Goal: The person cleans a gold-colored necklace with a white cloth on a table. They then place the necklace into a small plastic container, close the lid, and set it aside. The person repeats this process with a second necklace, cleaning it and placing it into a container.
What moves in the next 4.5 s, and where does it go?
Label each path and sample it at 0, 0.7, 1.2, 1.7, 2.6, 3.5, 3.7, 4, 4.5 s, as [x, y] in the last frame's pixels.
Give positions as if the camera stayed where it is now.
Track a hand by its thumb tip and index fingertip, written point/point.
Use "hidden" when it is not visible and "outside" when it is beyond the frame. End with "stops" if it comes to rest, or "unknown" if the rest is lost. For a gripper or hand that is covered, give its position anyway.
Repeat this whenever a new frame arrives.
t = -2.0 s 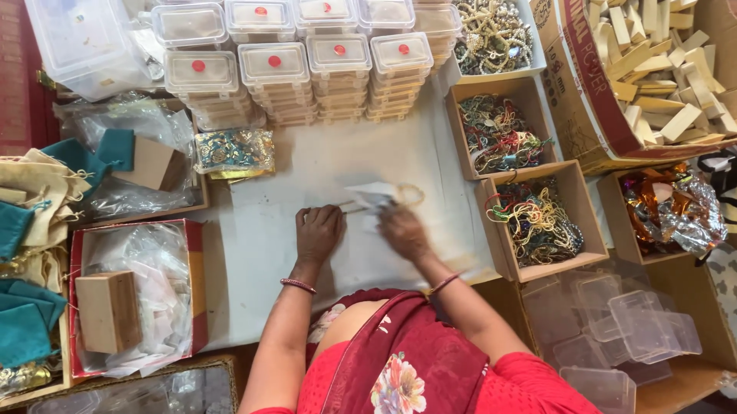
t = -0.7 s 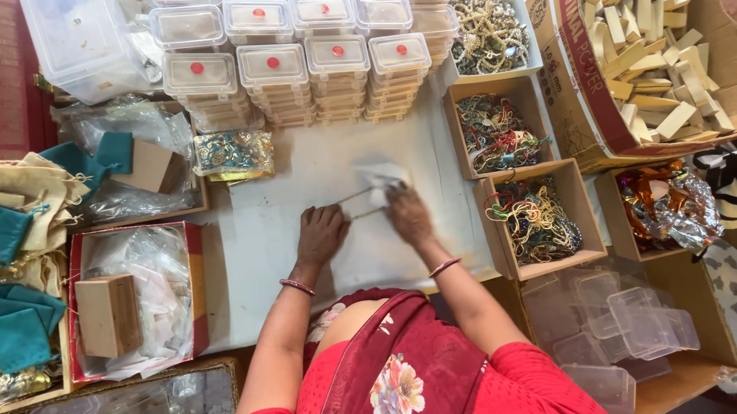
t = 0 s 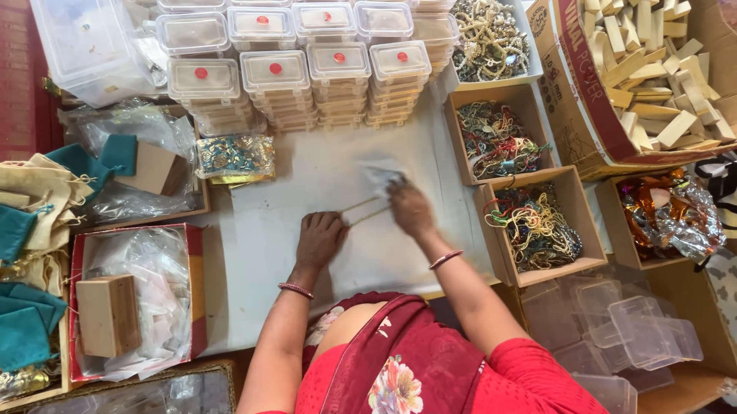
white cloth: [383, 175] [410, 194] [356, 196] [340, 200] [323, 214] [367, 197] [416, 173] [423, 191] [423, 191]
gold-colored necklace: [368, 209] [376, 215] [359, 219] [382, 209] [334, 227] [339, 220] [346, 215] [336, 204] [338, 215]
left hand: [347, 230]/[341, 224] [350, 233]/[341, 226] [348, 234]/[337, 227] [336, 235]/[330, 226] [312, 227]/[305, 223] [309, 221]/[300, 220] [308, 218]/[301, 218] [332, 202]/[331, 202] [323, 198]/[327, 193]
right hand: [393, 200]/[389, 189] [417, 219]/[409, 208] [378, 219]/[368, 208] [357, 225]/[354, 214] [350, 228]/[334, 216] [384, 216]/[374, 199] [419, 194]/[406, 177] [346, 214]/[343, 194] [339, 223]/[341, 214]

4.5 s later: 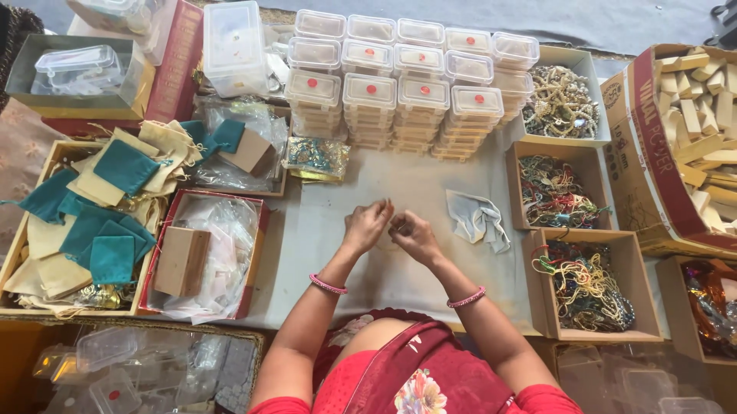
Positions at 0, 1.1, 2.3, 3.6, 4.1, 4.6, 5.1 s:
white cloth: [476, 219] [476, 219] [442, 203] [467, 200] [431, 200] [458, 204] [419, 204]
gold-colored necklace: [394, 221] [387, 220] [392, 237] [407, 226] [395, 230] [402, 224] [379, 227]
left hand: [387, 200]/[388, 200] [384, 217]/[391, 205] [384, 223]/[391, 226] [411, 226]/[403, 229] [376, 224]/[371, 218] [366, 216]/[367, 220] [365, 219]/[364, 221]
right hand: [392, 230]/[396, 222] [392, 234]/[397, 228] [450, 218]/[450, 209] [475, 215]/[468, 204] [427, 216]/[432, 204] [464, 231]/[456, 218] [411, 233]/[410, 212]

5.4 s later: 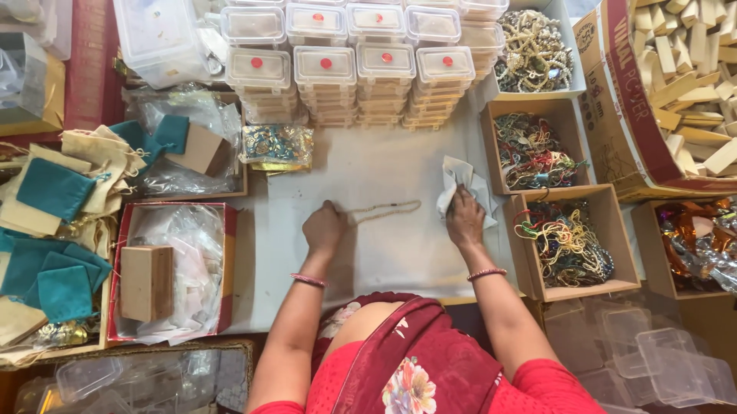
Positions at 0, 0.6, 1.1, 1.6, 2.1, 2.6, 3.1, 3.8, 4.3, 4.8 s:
white cloth: [463, 186] [443, 190] [393, 188] [410, 183] [361, 177] [441, 162] [472, 182] stops
gold-colored necklace: [380, 210] [389, 199] [346, 218] [377, 212] [400, 193] [385, 200] [379, 196] [382, 196] [385, 209] [383, 215]
left hand: [338, 210]/[334, 208] [358, 203]/[357, 198] [318, 202]/[317, 198] [356, 208]/[360, 202] [342, 207]/[339, 199] [345, 205]/[342, 198] [370, 192]/[372, 195] [376, 191]/[386, 196] [385, 206]/[385, 208] [385, 221]/[382, 217]
right hand: [446, 205]/[454, 184] [431, 217]/[421, 207] [378, 230]/[373, 211] [416, 221]/[400, 212] [365, 215]/[358, 199] [442, 200]/[439, 181] [388, 201]/[388, 190] [387, 204]/[387, 199] [393, 205]/[388, 200] [396, 213]/[396, 205]

